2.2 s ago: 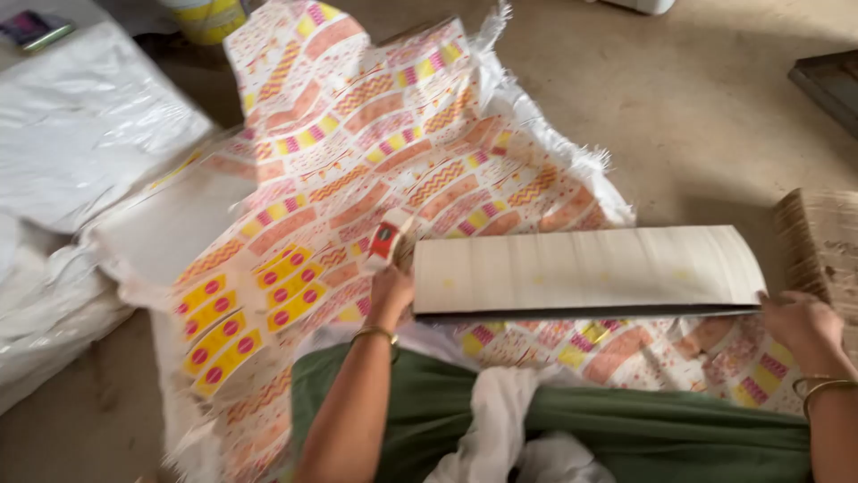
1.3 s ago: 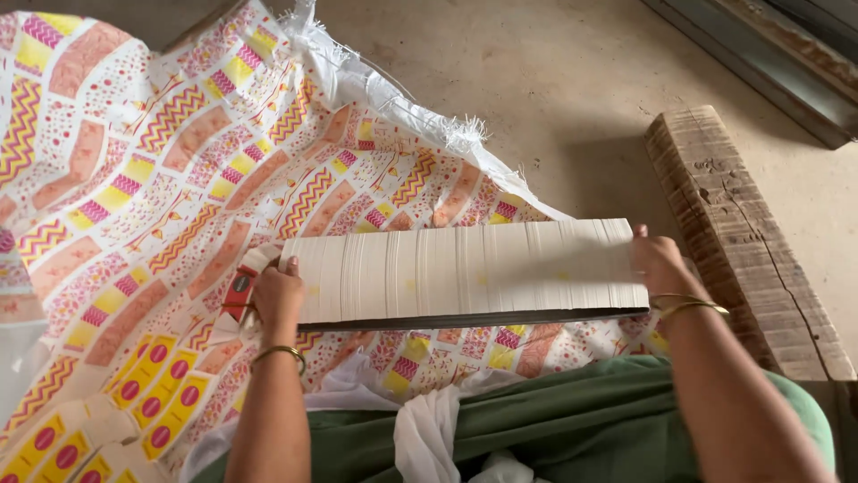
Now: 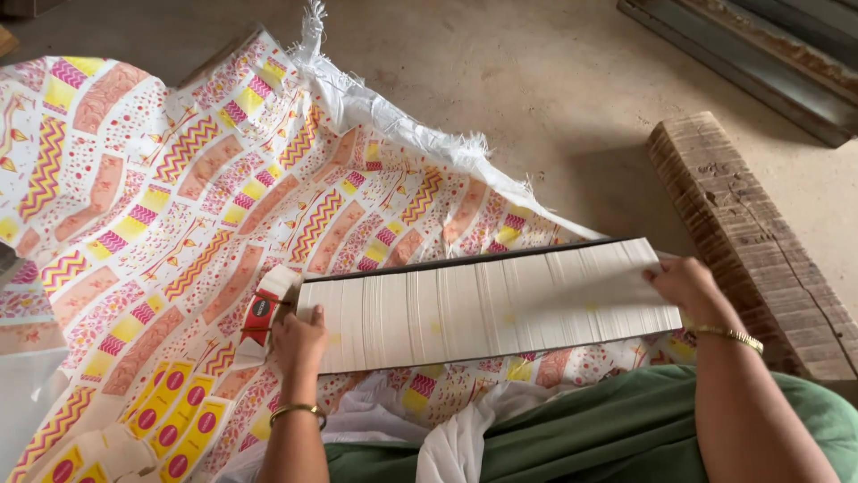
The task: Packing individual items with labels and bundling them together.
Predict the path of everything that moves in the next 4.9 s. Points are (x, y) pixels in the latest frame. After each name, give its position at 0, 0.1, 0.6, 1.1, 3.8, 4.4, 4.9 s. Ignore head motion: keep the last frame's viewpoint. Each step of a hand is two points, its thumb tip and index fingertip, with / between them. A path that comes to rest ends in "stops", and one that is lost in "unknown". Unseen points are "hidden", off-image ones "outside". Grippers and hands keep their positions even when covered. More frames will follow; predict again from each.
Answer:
long metal tray packed with paper blanks: (485, 306) (483, 307) (462, 300) (450, 307) (449, 316) stops
small stack of yellow labels: (194, 440) (194, 440) (194, 440) (194, 440) (177, 472) (165, 461) outside
left hand: (314, 305)/(289, 317) (322, 295)/(293, 301) (320, 288)/(291, 282) (476, 279)/(449, 253) (182, 467)/(189, 451) (204, 465)/(176, 445) (163, 482)/(160, 471)
right hand: (644, 276)/(650, 274) (651, 261)/(653, 263) (653, 267)/(660, 282) (658, 271)/(645, 273) (480, 337)/(480, 329) (221, 415)/(224, 405) (158, 481)/(166, 424)

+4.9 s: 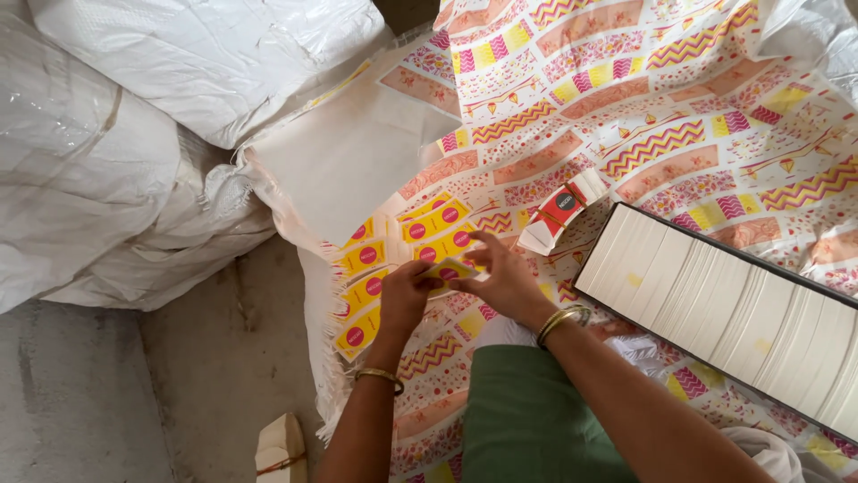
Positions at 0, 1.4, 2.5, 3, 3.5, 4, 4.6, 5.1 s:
small stack of yellow labels: (442, 274) outside outside outside outside outside outside outside
left hand: (436, 280)/(436, 269) (644, 310)/(650, 298) outside outside outside outside outside outside
right hand: (453, 281)/(469, 238) outside outside outside outside outside outside outside

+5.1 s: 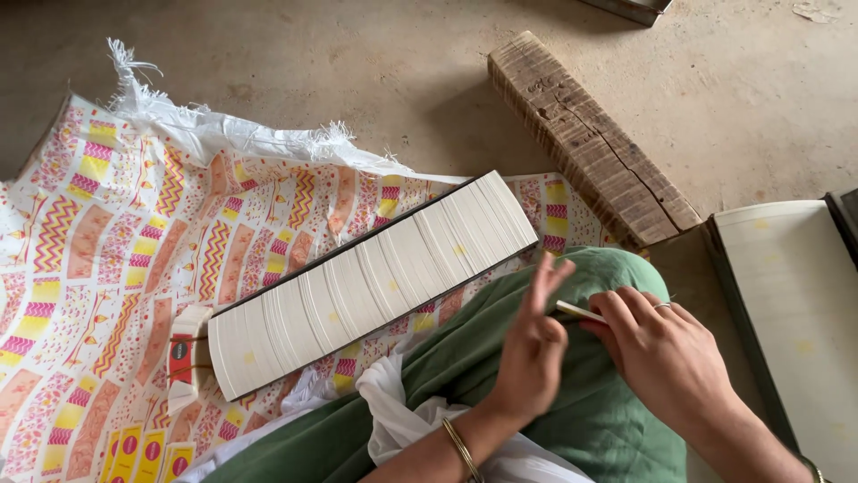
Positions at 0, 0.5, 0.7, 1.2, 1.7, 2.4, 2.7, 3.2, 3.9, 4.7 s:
small stack of yellow labels: (590, 315) (581, 234) (560, 152) (514, 179) (519, 193) (519, 195) (521, 200) stops
left hand: (562, 320)/(547, 256) (542, 221)/(554, 206) (524, 126)/(530, 115) (505, 181)/(468, 141) (513, 178)/(467, 136) (511, 183)/(469, 136) (512, 185)/(471, 135) (512, 178)/(469, 138) (510, 183)/(471, 139) (505, 187)/(468, 139)
right hand: (593, 329)/(594, 302) (603, 238)/(602, 221) (554, 132)/(560, 117) (502, 157)/(510, 153) (508, 175)/(510, 170) (532, 205)/(544, 201) (529, 209)/(539, 212) (511, 175)/(518, 172) (516, 187)/(522, 190) (531, 218)/(536, 213)

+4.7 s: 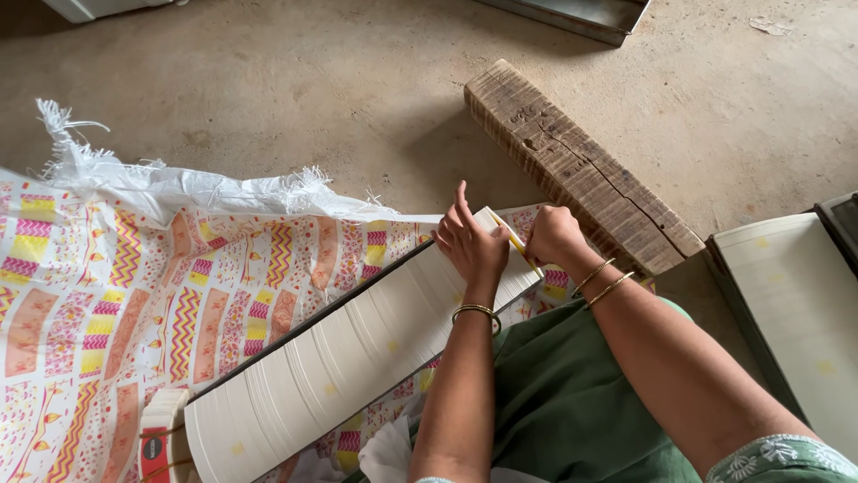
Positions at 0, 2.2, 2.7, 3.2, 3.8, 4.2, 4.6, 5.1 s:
left hand: (504, 230)/(462, 184) outside outside outside outside outside outside outside

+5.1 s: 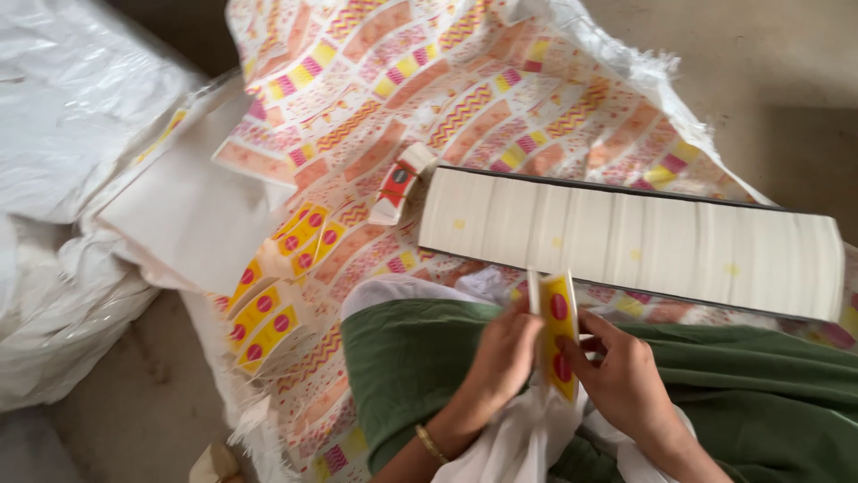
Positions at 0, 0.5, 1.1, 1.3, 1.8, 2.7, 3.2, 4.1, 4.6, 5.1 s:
small stack of yellow labels: (560, 335) (558, 348) outside outside outside outside outside (841, 245) (829, 240) (821, 244)
thin bunch of yellow labels: (534, 315) (331, 223) (351, 257) (351, 257) (351, 257) (351, 257) hidden hidden hidden hidden
left hand: (538, 314)/(556, 296) (339, 237)/(332, 219) (444, 224)/(441, 208) (707, 292)/(713, 276) outside outside outside outside outside (855, 236)/outside
right hand: (566, 344)/(564, 317) (572, 332)/(566, 322) outside outside outside outside outside (854, 222)/outside (840, 259)/outside (824, 257)/(836, 263)

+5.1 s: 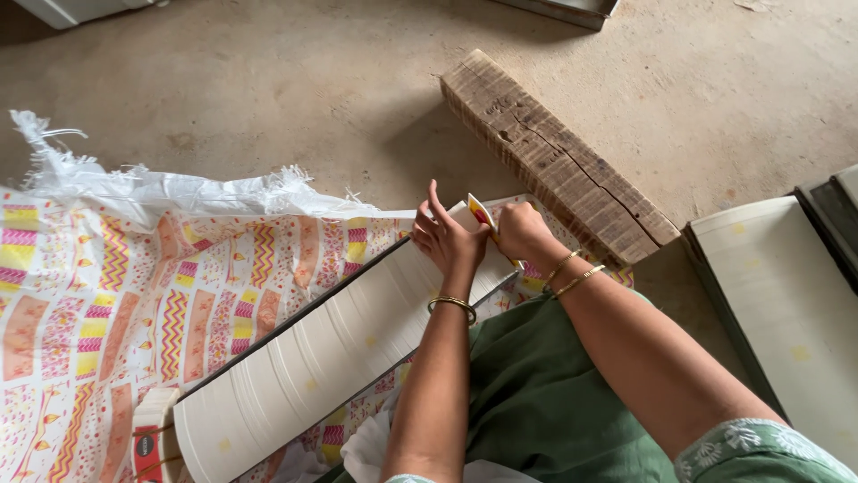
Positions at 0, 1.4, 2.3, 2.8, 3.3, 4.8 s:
long metal tray packed with paper blanks: (345, 349) (345, 349) (345, 349) (345, 349) (345, 349) (330, 360)
left hand: (489, 228)/(430, 181) (492, 225)/(431, 186) (485, 215)/(427, 181) (479, 230)/(417, 182) (478, 228)/(421, 182) (400, 283)/(388, 268)
right hand: (502, 238)/(513, 234) (474, 211)/(476, 206) (479, 209)/(480, 204) (493, 240)/(502, 237) (504, 242)/(521, 227) (495, 271)/(504, 273)

